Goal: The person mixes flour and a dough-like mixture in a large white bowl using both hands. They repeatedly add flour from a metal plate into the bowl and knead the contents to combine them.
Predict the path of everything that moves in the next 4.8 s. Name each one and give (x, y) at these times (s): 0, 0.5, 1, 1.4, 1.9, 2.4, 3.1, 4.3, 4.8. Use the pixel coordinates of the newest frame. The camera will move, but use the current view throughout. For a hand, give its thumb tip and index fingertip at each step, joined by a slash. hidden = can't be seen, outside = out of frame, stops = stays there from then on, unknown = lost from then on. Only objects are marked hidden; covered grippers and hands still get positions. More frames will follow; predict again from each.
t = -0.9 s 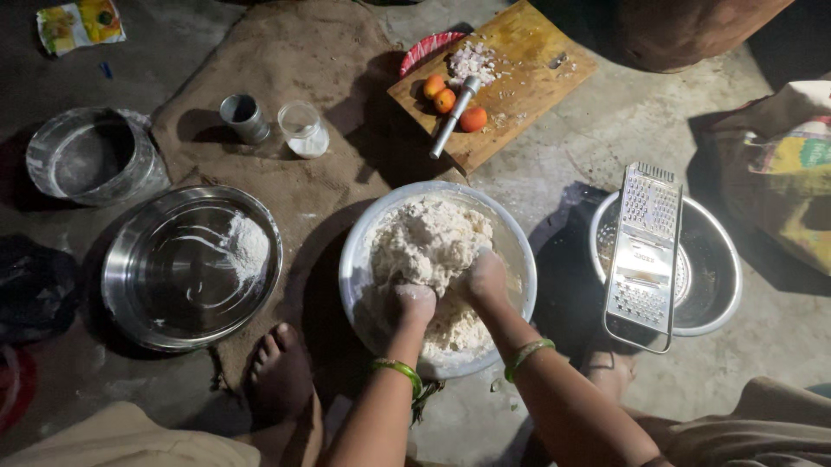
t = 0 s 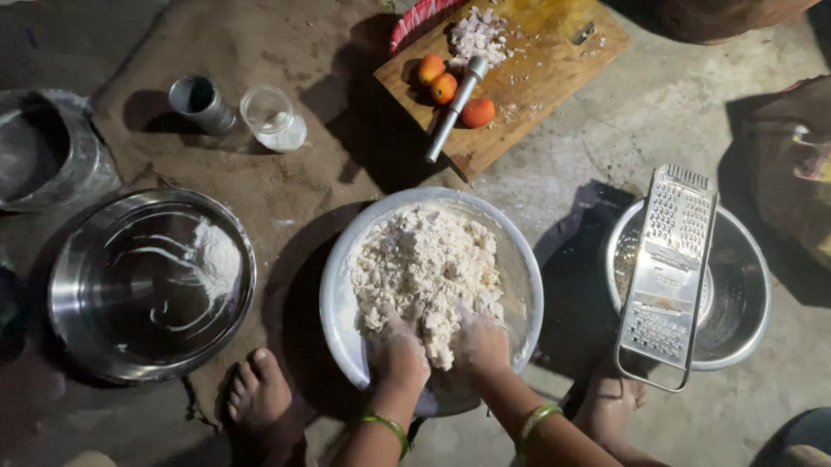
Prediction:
crumbly flour dough mixture: (427, 272) (421, 264) (425, 272) (426, 280) (429, 287) (436, 278) (426, 275) (425, 289) (428, 281)
left hand: (418, 311)/(387, 305) (385, 294)/(377, 295) (410, 288)/(405, 285) (403, 296)/(407, 299) (390, 298)/(412, 295) (417, 298)/(432, 303) (416, 280)/(431, 285) (368, 301)/(394, 292) (397, 291)/(402, 291)
right hand: (463, 337)/(463, 305) (465, 307)/(468, 299) (468, 306)/(455, 286) (457, 280)/(453, 258) (449, 308)/(448, 291) (455, 297)/(457, 282) (440, 284)/(447, 260) (429, 292)/(436, 280) (437, 262)/(440, 255)

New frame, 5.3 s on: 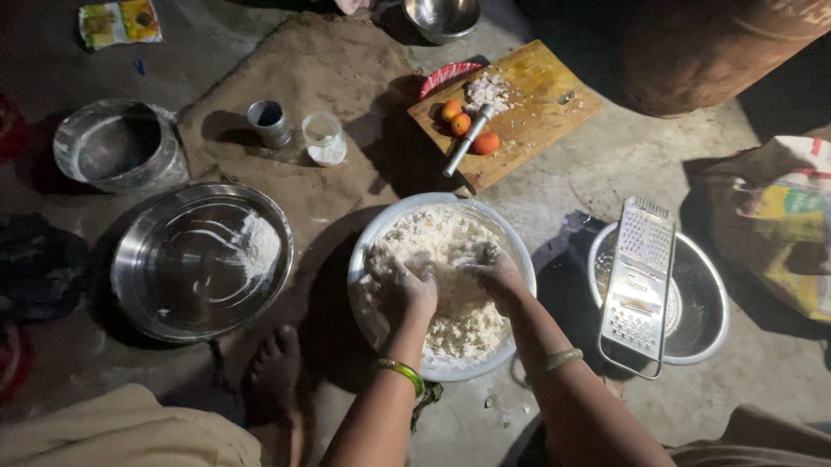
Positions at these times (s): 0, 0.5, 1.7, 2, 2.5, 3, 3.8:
left hand: (423, 271)/(397, 259) (441, 253)/(414, 227) (438, 268)/(434, 275) (442, 257)/(439, 262) (426, 254)/(425, 256) (380, 269)/(373, 284) (403, 289)/(396, 291)
right hand: (465, 266)/(467, 249) (471, 293)/(462, 293) (463, 275)/(465, 264) (468, 275)/(455, 256) (469, 270)/(476, 260) (489, 306)/(486, 293) (468, 283)/(472, 275)

